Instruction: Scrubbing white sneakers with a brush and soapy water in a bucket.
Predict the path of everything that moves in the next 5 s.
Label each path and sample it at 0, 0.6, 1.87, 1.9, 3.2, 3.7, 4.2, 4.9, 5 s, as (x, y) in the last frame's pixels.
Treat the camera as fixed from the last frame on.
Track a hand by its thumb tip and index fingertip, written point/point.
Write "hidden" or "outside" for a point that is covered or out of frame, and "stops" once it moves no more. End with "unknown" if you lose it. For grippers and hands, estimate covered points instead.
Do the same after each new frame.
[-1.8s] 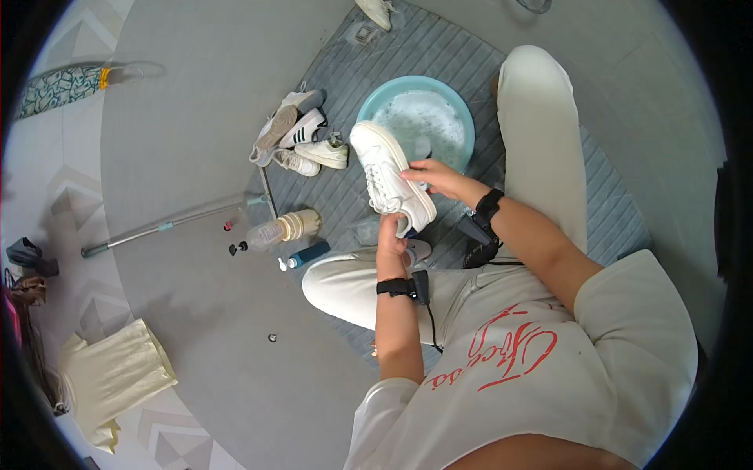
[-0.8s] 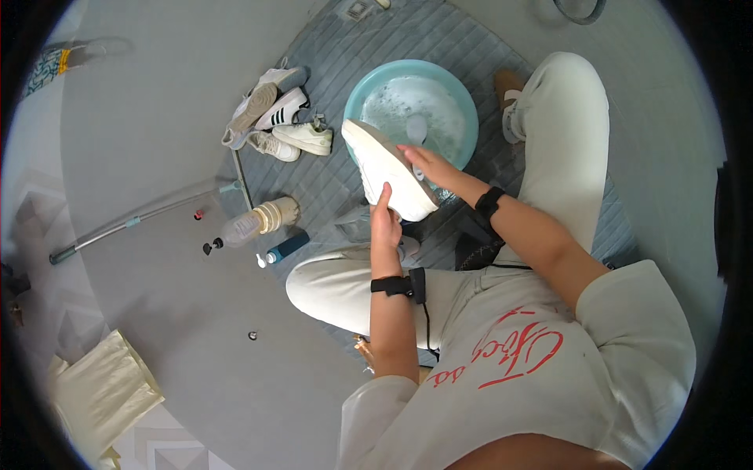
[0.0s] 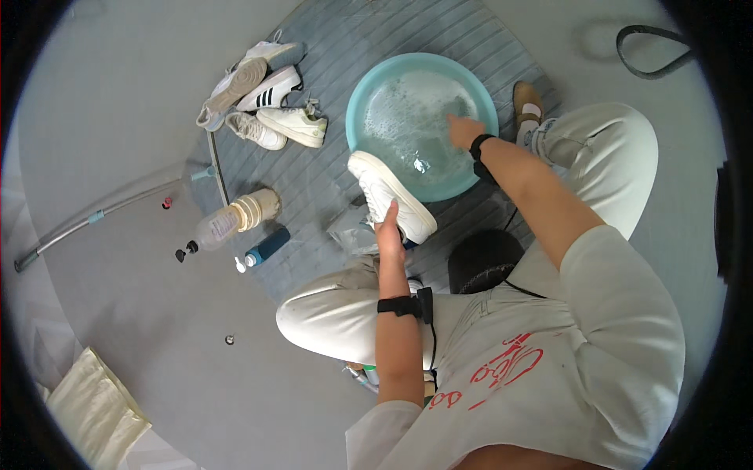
white sneaker with navy heel: (392, 197) (398, 197) (406, 197) (408, 196) (396, 195) (404, 189) (401, 184) (405, 172) (399, 175)
scrub brush: hidden (424, 147) (403, 176) (402, 169) (439, 185) (437, 141) (414, 162) (452, 157) (436, 150)
left hand: (392, 202)/(392, 198) (397, 202)/(396, 198) (407, 197)/(406, 190) (407, 197)/(405, 189) (392, 192)/(392, 188) (397, 183)/(398, 183) (393, 178)/(396, 178) (389, 172)/(400, 166) (379, 172)/(393, 161)
right hand: (457, 131)/(451, 118) (426, 145)/(423, 144) (422, 190)/(408, 171) (419, 185)/(405, 167) (432, 174)/(428, 175) (439, 144)/(429, 131) (432, 161)/(417, 148) (453, 150)/(445, 145) (441, 151)/(430, 146)

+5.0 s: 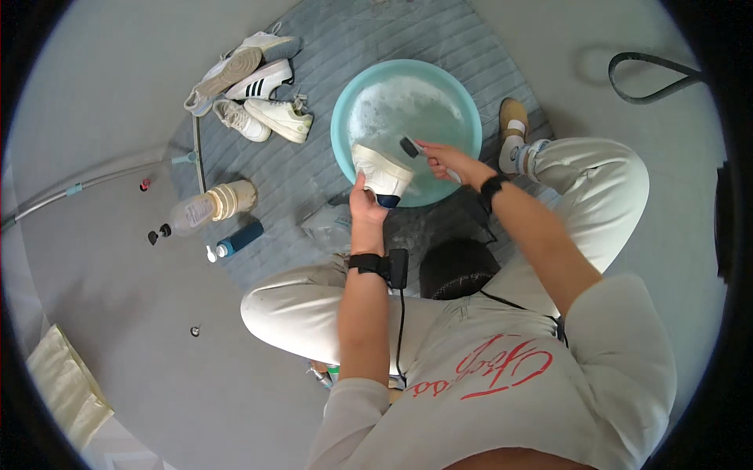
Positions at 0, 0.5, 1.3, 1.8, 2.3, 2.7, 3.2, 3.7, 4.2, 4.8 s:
white sneaker with navy heel: (381, 174) (384, 164) (407, 159) (400, 154) (397, 154) (398, 147) (398, 149) (400, 155) (395, 155) (377, 168)
scrub brush: (421, 153) (400, 147) (447, 149) (440, 160) (430, 135) (436, 149) (434, 138) (421, 128) (417, 144) (422, 165)
left hand: (362, 169)/(377, 159) (371, 159)/(384, 148) (420, 145)/(432, 140) (408, 147)/(422, 142) (401, 148)/(416, 140) (401, 138)/(417, 132) (395, 139)/(410, 130) (402, 151)/(415, 143) (388, 156)/(401, 144) (355, 178)/(364, 167)
right hand: (427, 154)/(416, 148) (411, 171)/(401, 144) (449, 166)/(444, 141) (441, 180)/(436, 153) (438, 150)/(431, 129) (438, 166)/(436, 142) (440, 151)/(436, 126) (430, 153)/(423, 132) (426, 159)/(422, 135) (425, 171)/(419, 152)

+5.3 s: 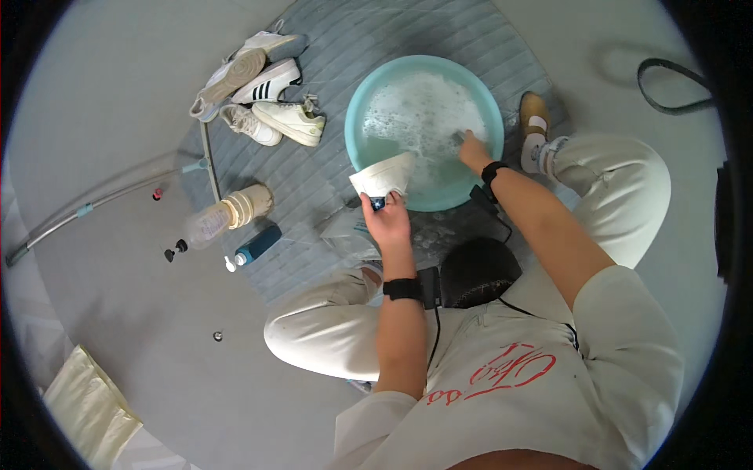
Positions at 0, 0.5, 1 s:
scrub brush: (461, 141) (394, 156) (390, 151)
left hand: (359, 196)/(367, 182) (369, 182)/(375, 169) (380, 173)/(396, 156)
right hand: (462, 144)/(463, 135) (407, 166)/(396, 148) (397, 172)/(391, 150)

